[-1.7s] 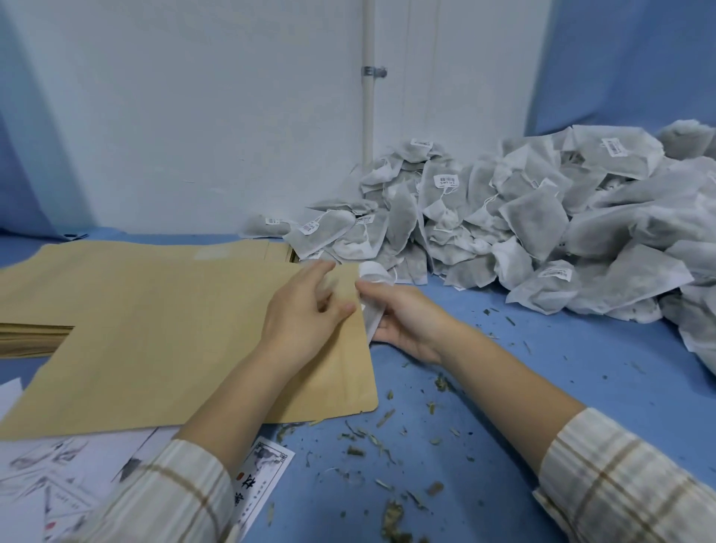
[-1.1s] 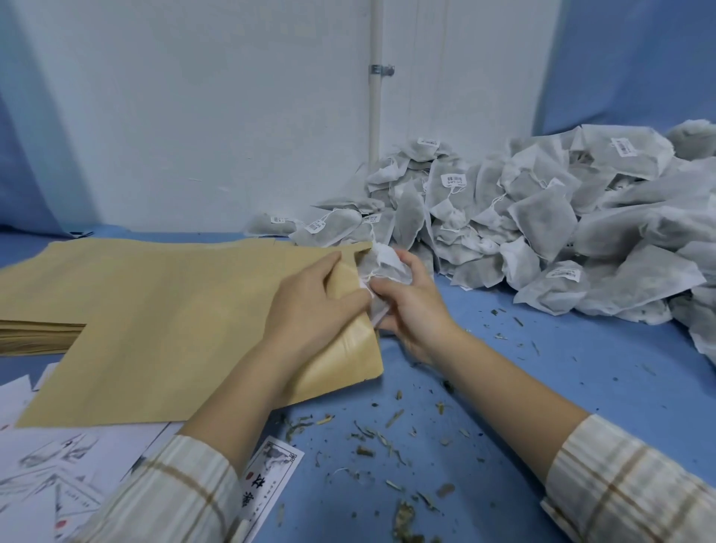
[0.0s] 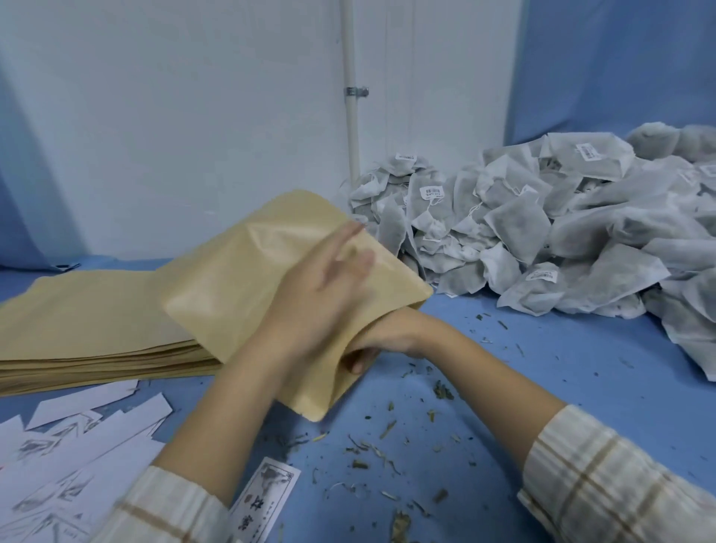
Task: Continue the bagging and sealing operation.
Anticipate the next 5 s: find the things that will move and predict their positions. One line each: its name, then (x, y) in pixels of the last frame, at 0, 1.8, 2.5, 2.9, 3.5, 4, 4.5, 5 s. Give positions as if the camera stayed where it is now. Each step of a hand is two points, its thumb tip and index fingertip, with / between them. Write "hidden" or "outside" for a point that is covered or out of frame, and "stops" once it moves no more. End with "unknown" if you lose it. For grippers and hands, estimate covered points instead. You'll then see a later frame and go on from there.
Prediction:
kraft paper pouch with window: (285, 291) (300, 365) (360, 361) (370, 347) (395, 363) (391, 362) (417, 362) (405, 365)
white herbal sachet: (534, 289) (534, 289) (528, 266) (513, 278) hidden hidden hidden hidden
white herbal sachet: (500, 269) (500, 269) (500, 269) (500, 269) (500, 269) (500, 269) (507, 266) (514, 263)
left hand: (378, 258)/(380, 221) (433, 323)/(428, 256) (488, 309)/(475, 244) (521, 320)/(502, 244) (540, 330)/(534, 259) (527, 312)/(511, 247) (571, 337)/(564, 265) (550, 325)/(539, 261)
right hand: (325, 342)/(313, 330) (411, 306)/(404, 316) (563, 258)/(547, 252) (495, 308)/(478, 296) (541, 293)/(521, 289) (613, 233)/(623, 233) (525, 296)/(514, 301) (551, 280)/(541, 279)

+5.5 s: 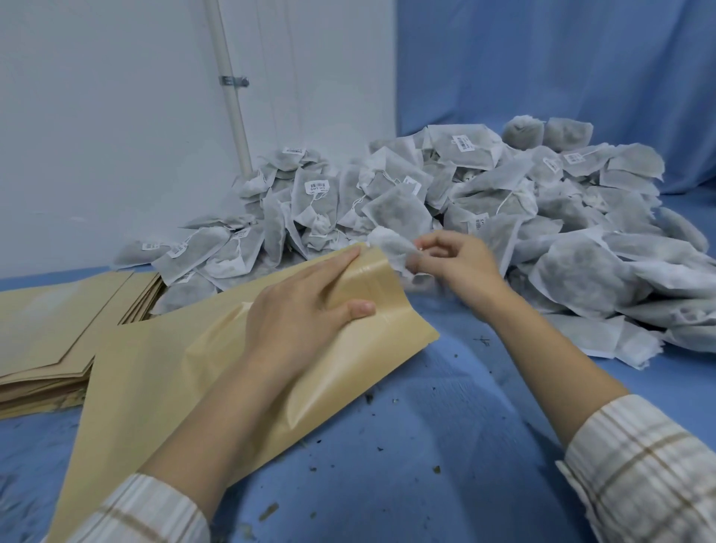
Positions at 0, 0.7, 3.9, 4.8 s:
kraft paper pouch with window: (229, 375) (262, 375) hidden hidden
left hand: (383, 300)/(365, 234) (411, 321)/(405, 252) unknown
right hand: (404, 267)/(404, 253) (436, 271)/(400, 284) outside outside

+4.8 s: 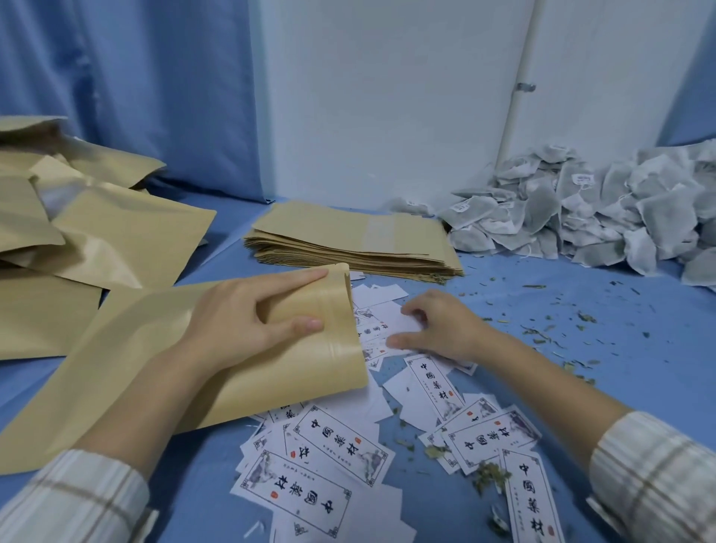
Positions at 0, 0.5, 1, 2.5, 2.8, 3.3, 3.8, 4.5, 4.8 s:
kraft paper pouch with window: (196, 353) (185, 359) (192, 352) outside (647, 80) (682, 96) (582, 87) (551, 130) (545, 153)
left hand: (324, 323)/(330, 264) (324, 323)/(330, 262) (324, 320)/(332, 260) outside outside outside outside/(470, 36) outside/(385, 60) (378, 24)/(386, 30)
right hand: (386, 336)/(399, 314) (380, 332)/(365, 295) (329, 308)/(328, 327) outside outside outside/(531, 13) (486, 36)/(541, 44) (570, 61)/(650, 57) (578, 55)/(651, 64)

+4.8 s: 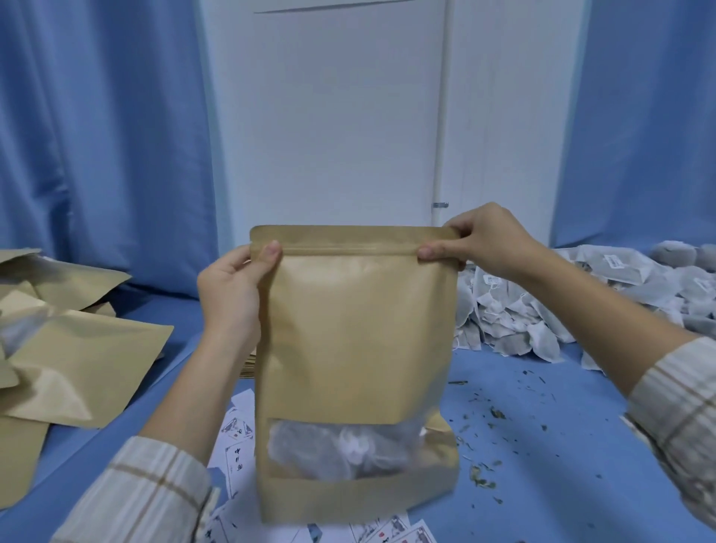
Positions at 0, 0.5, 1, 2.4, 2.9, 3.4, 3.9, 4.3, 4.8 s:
kraft paper pouch with window: (356, 369) (309, 314) (234, 345) outside outside outside hidden hidden hidden
kraft paper pouch with window: hidden hidden hidden (261, 344) (181, 280) (270, 427) (287, 445) (278, 463) (283, 472)
left hand: (278, 239)/(281, 248) (283, 332)/(284, 332) (219, 352)/(234, 351) (176, 349)/(206, 364) (225, 325)/(222, 272) (355, 414)/(350, 397) (370, 416)/(356, 396) (364, 398)/(356, 409) (340, 405)/(351, 431)
right hand: (414, 254)/(459, 262) (405, 247)/(399, 260) (313, 361)/(305, 350) (284, 389)/(252, 367) (245, 309)/(234, 301) (354, 397)/(353, 406) (372, 422)/(371, 425) (358, 425)/(350, 423) (356, 422)/(350, 421)

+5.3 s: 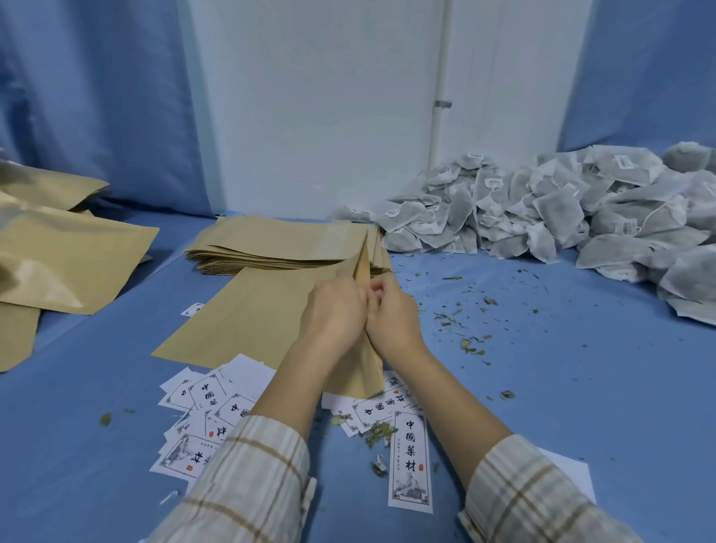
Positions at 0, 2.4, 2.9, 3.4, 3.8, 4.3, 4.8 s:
kraft paper pouch with window: (268, 325) (338, 295) (488, 302) (523, 291) (529, 287) (552, 287) (524, 292)
white herbal sachet: hidden outside outside (698, 268) (661, 250) hidden hidden
left hand: (352, 282)/(347, 290) (439, 286)/(424, 231) (588, 292)/(572, 238) (622, 281)/(603, 236) (621, 278)/(605, 232) (648, 290)/(642, 240) (630, 297)/(623, 247)
right hand: (369, 284)/(365, 289) (439, 267)/(434, 274) (588, 266)/(587, 273) (705, 276)/(695, 248) (669, 250)/(690, 263) (624, 294)/(642, 294) (679, 317)/(677, 302)

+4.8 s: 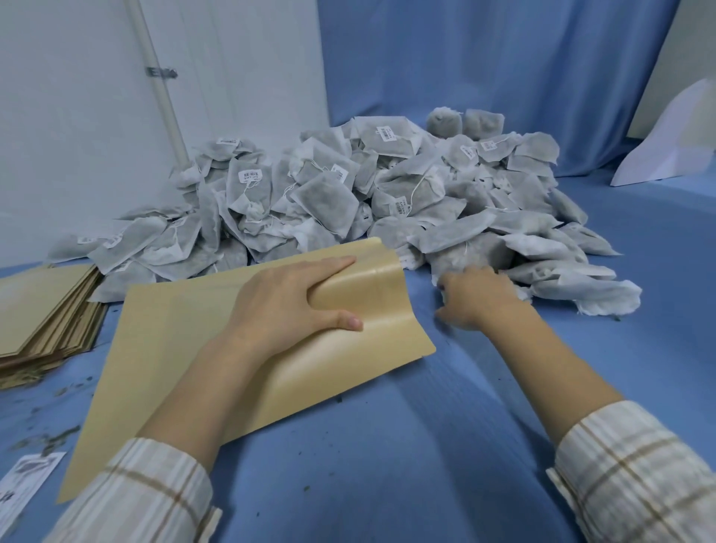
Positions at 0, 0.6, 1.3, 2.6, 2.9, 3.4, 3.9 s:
kraft paper pouch with window: (241, 353) (241, 345) (240, 350) (260, 348) (217, 344) (194, 350) (219, 345)
white herbal sachet: (517, 291) (406, 251) hidden hidden hidden hidden hidden
white herbal sachet: (453, 233) (453, 233) (453, 233) (417, 256) hidden hidden hidden
white herbal sachet: hidden hidden hidden hidden (403, 258) (360, 256) hidden
left hand: (372, 321)/(361, 251) (359, 304)/(346, 236) (371, 318)/(359, 252) (378, 323)/(372, 250) (345, 301)/(324, 232) (316, 297)/(297, 238) (342, 314)/(331, 249)
right hand: (448, 306)/(447, 286) (409, 254)/(415, 245) (482, 277)/(497, 269) (374, 288)/(364, 280) (367, 293)/(357, 268) (381, 251)/(378, 242) (337, 306)/(326, 298)

